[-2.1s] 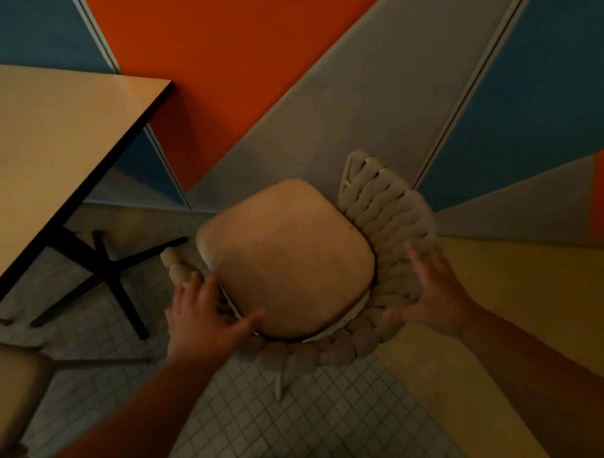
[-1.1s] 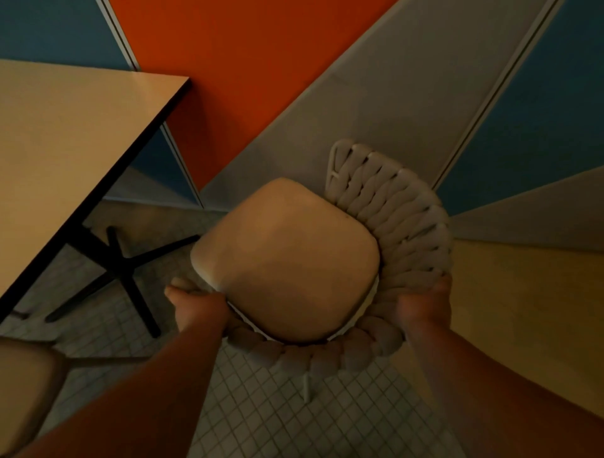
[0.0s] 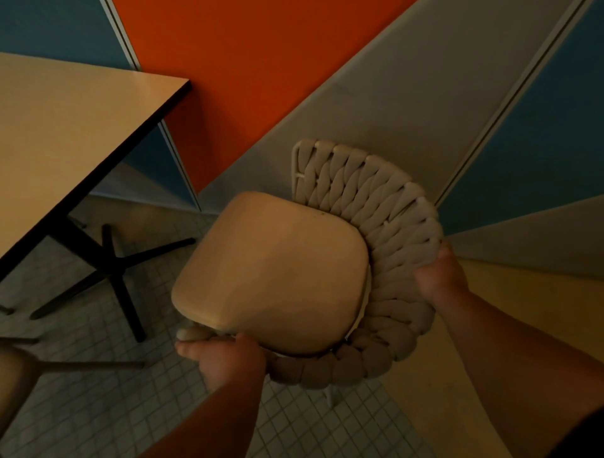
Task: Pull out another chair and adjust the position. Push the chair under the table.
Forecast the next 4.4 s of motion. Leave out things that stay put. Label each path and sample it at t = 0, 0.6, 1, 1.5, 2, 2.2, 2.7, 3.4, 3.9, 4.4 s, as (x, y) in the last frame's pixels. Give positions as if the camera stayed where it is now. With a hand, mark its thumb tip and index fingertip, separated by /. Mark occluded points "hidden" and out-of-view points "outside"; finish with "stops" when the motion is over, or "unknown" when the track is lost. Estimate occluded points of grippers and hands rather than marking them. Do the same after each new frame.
woven grey chair with beige seat: (310, 272) (308, 271) (308, 271) (308, 271) (308, 271) (308, 271) (308, 271) (308, 271) (315, 267) (320, 260)
left hand: (236, 341)/(173, 347) (162, 343)/(106, 287) (157, 283)/(80, 240) (265, 315)/(123, 299) outside outside/(514, 404) (566, 256)/(478, 272) (476, 254)/(393, 268) (451, 280)/(397, 316) (448, 275)/(416, 315)
right hand: (419, 264)/(439, 242) (366, 346)/(409, 258) (390, 256)/(414, 179) (440, 201)/(404, 138) (524, 206)/(459, 134) (531, 181)/(453, 114) (521, 148)/(434, 105) (478, 172)/(398, 153) (447, 225)/(407, 222) (441, 224)/(402, 218)

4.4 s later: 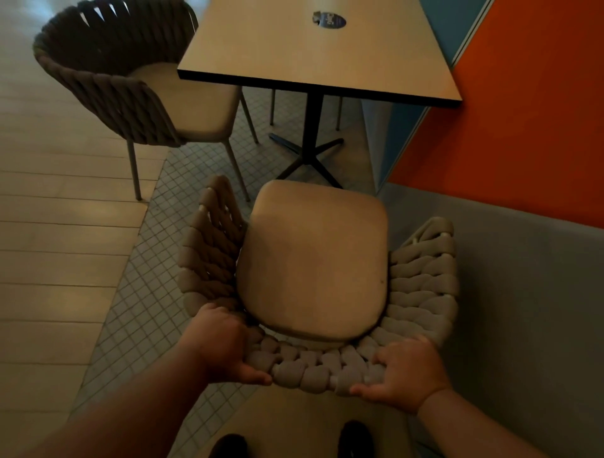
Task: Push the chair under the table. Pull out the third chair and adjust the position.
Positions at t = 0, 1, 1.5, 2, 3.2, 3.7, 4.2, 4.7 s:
woven grey chair with beige seat: (316, 281) (322, 218) (324, 214) (323, 218) (194, 93) stops
left hand: (272, 384)/(234, 351) (307, 272)/(267, 260) (309, 249)/(275, 207) (267, 250)/(227, 237) (284, 231)/(245, 181) (280, 247)/(244, 167) (67, 313)/(19, 233) outside
right hand: (350, 391)/(370, 357) (368, 269)/(390, 258) (368, 244)/(386, 229) (405, 249)/(439, 237) (407, 226)/(445, 207) (423, 258)/(464, 197) (233, 259)/(284, 187) outside/(104, 154)

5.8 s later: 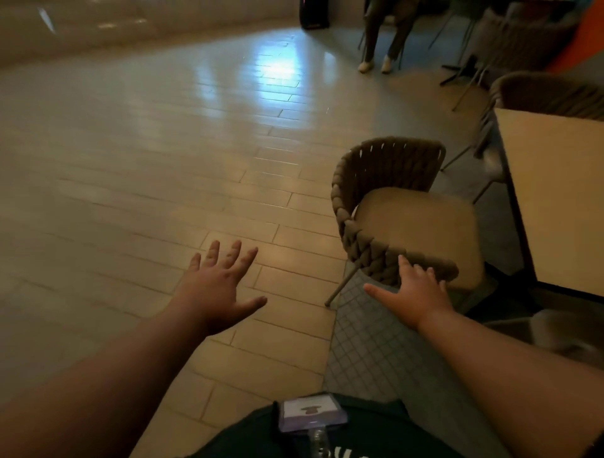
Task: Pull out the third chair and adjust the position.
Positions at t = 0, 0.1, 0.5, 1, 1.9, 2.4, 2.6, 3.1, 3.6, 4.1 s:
woven grey chair with beige seat: (406, 217) (406, 217) (406, 217) (406, 217) (406, 217) (389, 212) (387, 211) (397, 208) (404, 208) (404, 217)
left hand: (264, 296)/(253, 243) (245, 271)/(238, 221) (246, 188)/(249, 152) (288, 134)/(300, 111) (342, 143)/(371, 139) (339, 151)/(360, 166) (338, 154)/(363, 168) (350, 152)/(368, 160) (359, 152)/(376, 163) (394, 146)/(415, 132)
right hand: (368, 280)/(402, 253) (343, 268)/(381, 245) (322, 201)/(361, 191) (338, 160)/(377, 165) (348, 168)/(378, 200) (333, 180)/(336, 204) (332, 178)/(348, 203) (345, 176)/(353, 205) (355, 174)/(357, 201) (389, 228)/(414, 239)

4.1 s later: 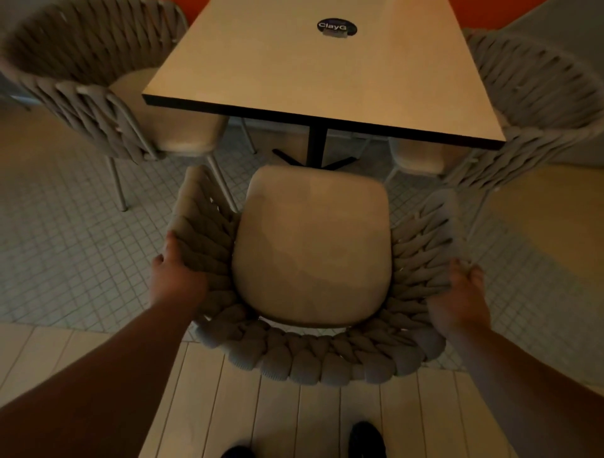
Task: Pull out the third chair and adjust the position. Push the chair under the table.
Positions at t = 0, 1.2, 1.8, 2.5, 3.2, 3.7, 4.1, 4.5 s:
woven grey chair with beige seat: (313, 269) (163, 121) stops
left hand: (198, 277)/(169, 230) (209, 273)/(168, 229) (196, 355)/(162, 253) outside outside outside outside outside
right hand: (437, 297)/(455, 259) (413, 281)/(450, 253) (408, 358)/(473, 270) (123, 351)/(211, 225) outside outside outside outside

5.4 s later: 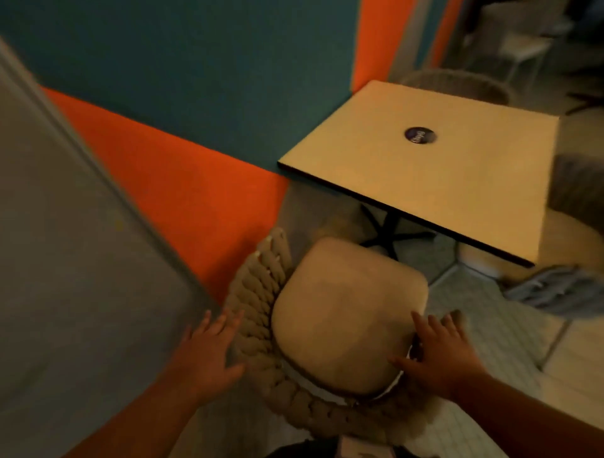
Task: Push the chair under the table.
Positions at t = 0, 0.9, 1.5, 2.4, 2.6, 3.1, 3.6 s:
woven grey chair with beige seat: (335, 326) (329, 333) (329, 334) (349, 304) (346, 305) (345, 306) (351, 301)
left hand: (248, 357)/(233, 301) (244, 322)/(227, 300) (241, 329)/(231, 325) (301, 317)/(281, 281) (315, 383)/(307, 347) (315, 385)/(291, 353) (322, 372)/(306, 339)
right hand: (389, 352)/(417, 308) (397, 403)/(439, 386) (399, 415)/(417, 417) (411, 358)/(471, 371) (348, 387)/(374, 364) (342, 389)/(375, 400) (348, 380)/(376, 390)

